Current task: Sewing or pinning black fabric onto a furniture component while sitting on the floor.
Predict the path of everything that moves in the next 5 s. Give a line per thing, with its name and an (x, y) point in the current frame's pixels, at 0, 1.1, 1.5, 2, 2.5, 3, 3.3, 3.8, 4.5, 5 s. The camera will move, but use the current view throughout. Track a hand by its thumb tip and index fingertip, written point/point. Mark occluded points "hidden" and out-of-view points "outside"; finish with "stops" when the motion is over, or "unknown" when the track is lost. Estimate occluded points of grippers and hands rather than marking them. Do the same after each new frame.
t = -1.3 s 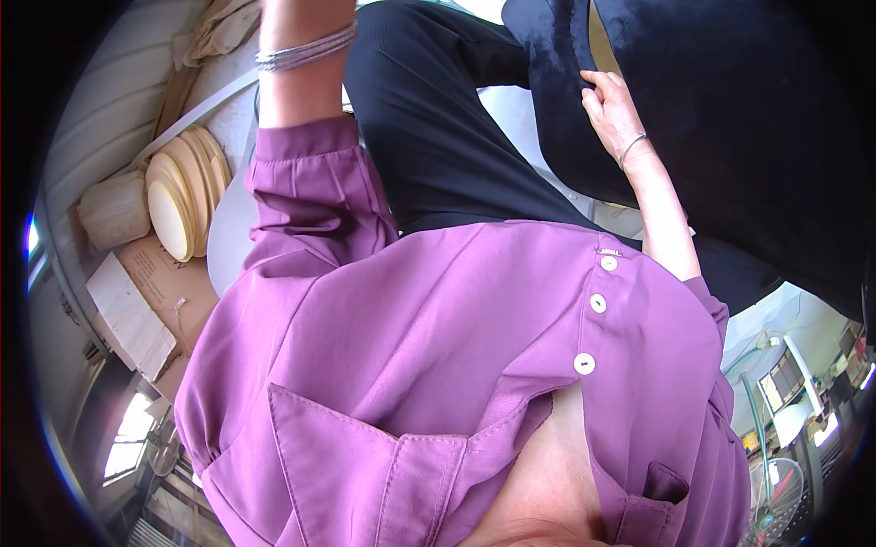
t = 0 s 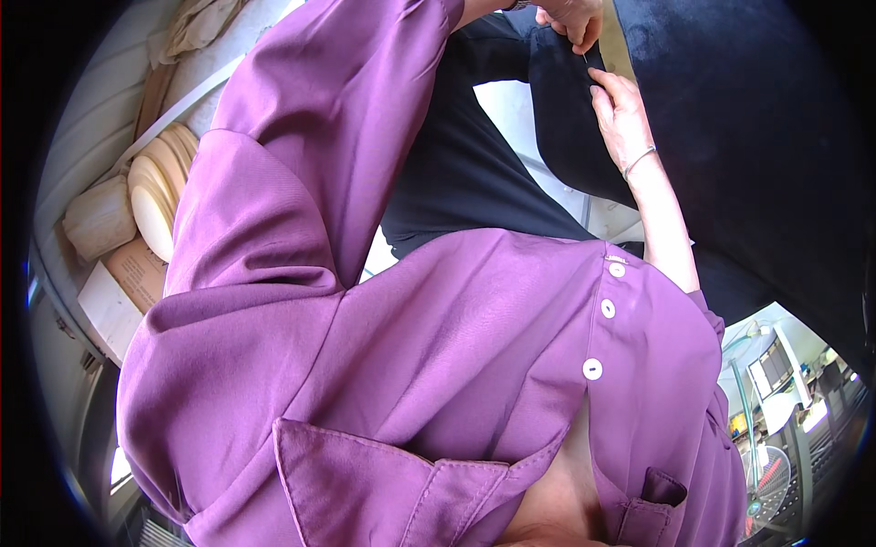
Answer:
left hand: (569, 44)/(574, 57) (570, 44)/(573, 57) (568, 45)/(571, 57) (568, 45)/(570, 57) (568, 47)/(570, 58) (585, 50)/(586, 56) (593, 49)/(590, 51) (591, 36)/(588, 35) (592, 59)/(595, 57) outside
right hand: (593, 88)/(589, 71) (592, 90)/(589, 72) (593, 90)/(589, 72) (593, 91)/(588, 72) (591, 95)/(585, 72) (594, 90)/(590, 74) (595, 66)/(600, 58) (597, 71)/(596, 73) (606, 77)/(601, 64) (595, 86)/(584, 72)

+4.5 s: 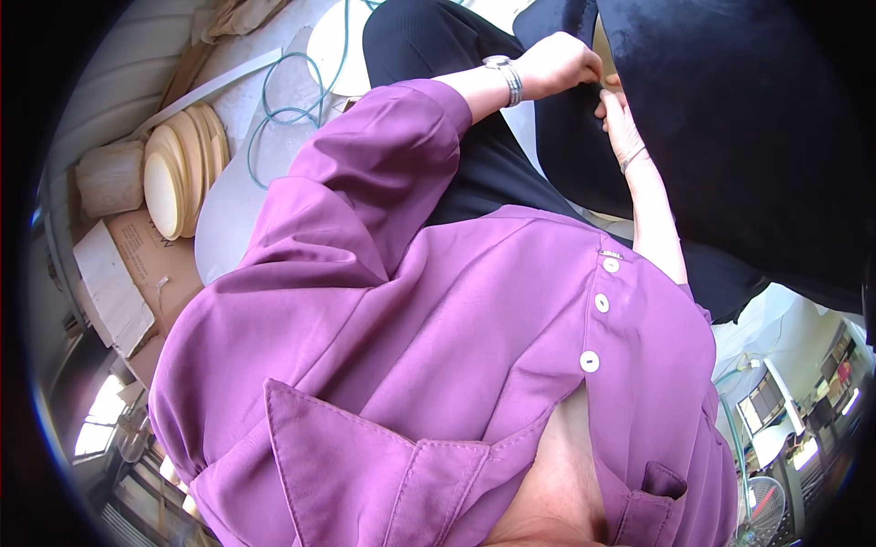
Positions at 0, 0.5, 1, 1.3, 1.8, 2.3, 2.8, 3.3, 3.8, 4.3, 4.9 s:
sewing needle with black thread: (602, 85) (602, 68) (601, 49) (596, 76) (604, 55) (603, 43) (592, 97) (584, 112) (577, 129) (568, 146) (567, 136)
left hand: (599, 76)/(602, 75) outside (581, 48)/(586, 50) (591, 66)/(597, 73) (591, 50)/(593, 57) (588, 44)/(590, 47) (579, 86)/(578, 88) (561, 126)/(572, 128) (566, 128)/(570, 131) (566, 128)/(566, 132) (570, 119)/(570, 120)
right hand: (610, 94)/(607, 83) (601, 102)/(592, 91) (598, 100)/(602, 90) (616, 95)/(619, 86) (609, 107)/(612, 100) (609, 107)/(610, 103) (608, 109)/(609, 105) (604, 108)/(606, 103) (608, 113)/(608, 106) (600, 117)/(603, 114) (598, 118)/(599, 111)

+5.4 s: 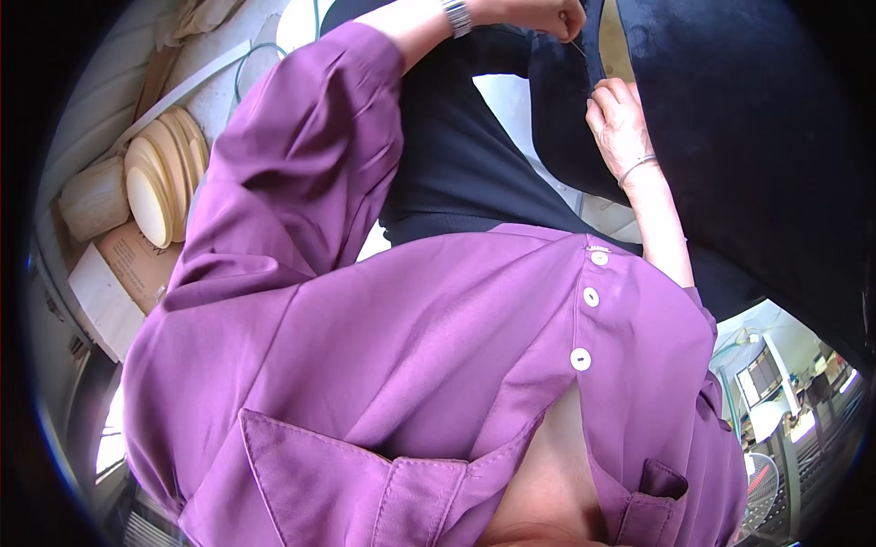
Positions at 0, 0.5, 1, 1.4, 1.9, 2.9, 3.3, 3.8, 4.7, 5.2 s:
sewing needle with black thread: (578, 48) (589, 34) (580, 49) (581, 59) (583, 60) (587, 63) (585, 66) hidden hidden hidden
left hand: (564, 38)/(566, 39) (570, 33)/(571, 39) (561, 40)/(572, 48) (568, 47)/(574, 54) (570, 46)/(576, 54) (575, 47)/(579, 59) (576, 52)/(577, 61) (579, 59)/(578, 58) (613, 61)/(600, 56) unknown
right hand: (592, 101)/(594, 98) (580, 85)/(597, 82) (580, 85)/(596, 74) (587, 90)/(590, 76) (591, 95)/(590, 79) stops

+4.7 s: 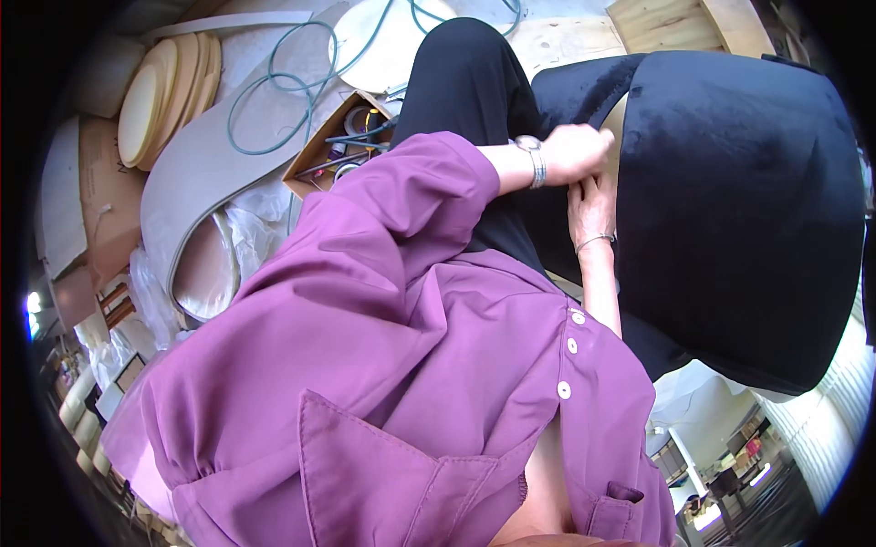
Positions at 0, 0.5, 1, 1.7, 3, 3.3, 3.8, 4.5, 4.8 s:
sewing needle with black thread: hidden hidden (584, 138) (571, 147) (574, 151) (571, 152) (579, 155) (582, 153) (587, 157)
left hand: (602, 154)/(592, 148) outside (582, 133)/(577, 130) (565, 135)/(568, 141) (573, 140)/(570, 143) (566, 139)/(565, 143) (579, 143)/(576, 148) (585, 148)/(583, 148) (594, 150)/(593, 150)
right hand: (573, 180)/(578, 168) (573, 178)/(577, 165) (572, 166)/(580, 163) (573, 170)/(576, 162) (574, 175)/(573, 163) (571, 171)/(569, 161) (580, 177)/(577, 165) (583, 162)/(588, 158) (583, 155)/(587, 152)

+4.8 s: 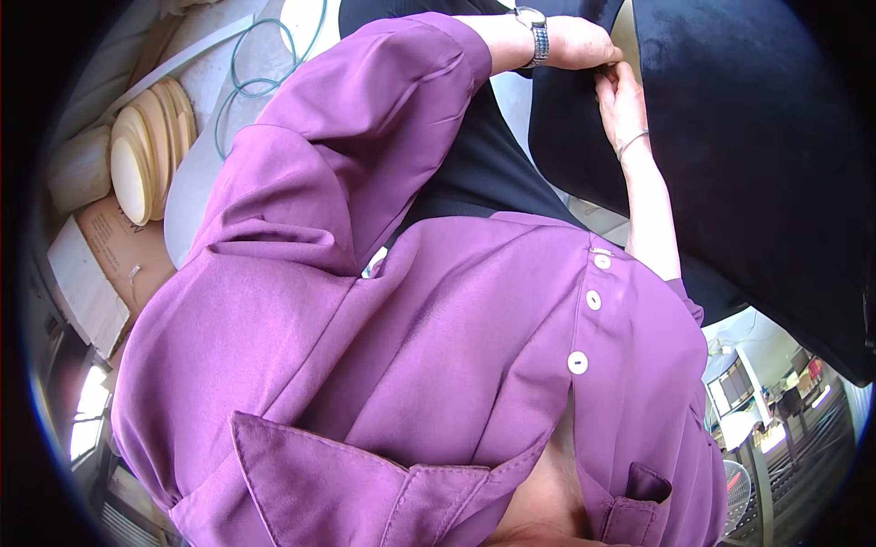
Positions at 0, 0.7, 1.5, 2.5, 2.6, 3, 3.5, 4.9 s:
left hand: (608, 61)/(608, 61) (602, 73)/(611, 71) outside (585, 58)/(572, 61) (564, 58)/(552, 56) (587, 80)/(597, 54) (594, 75)/(606, 61) (586, 74)/(592, 75)
right hand: (596, 70)/(600, 65) (598, 79)/(598, 74) (590, 90)/(592, 86) (598, 94)/(606, 84) (589, 90)/(594, 82) (602, 96)/(606, 92) (592, 97)/(604, 92) (601, 108)/(596, 98)

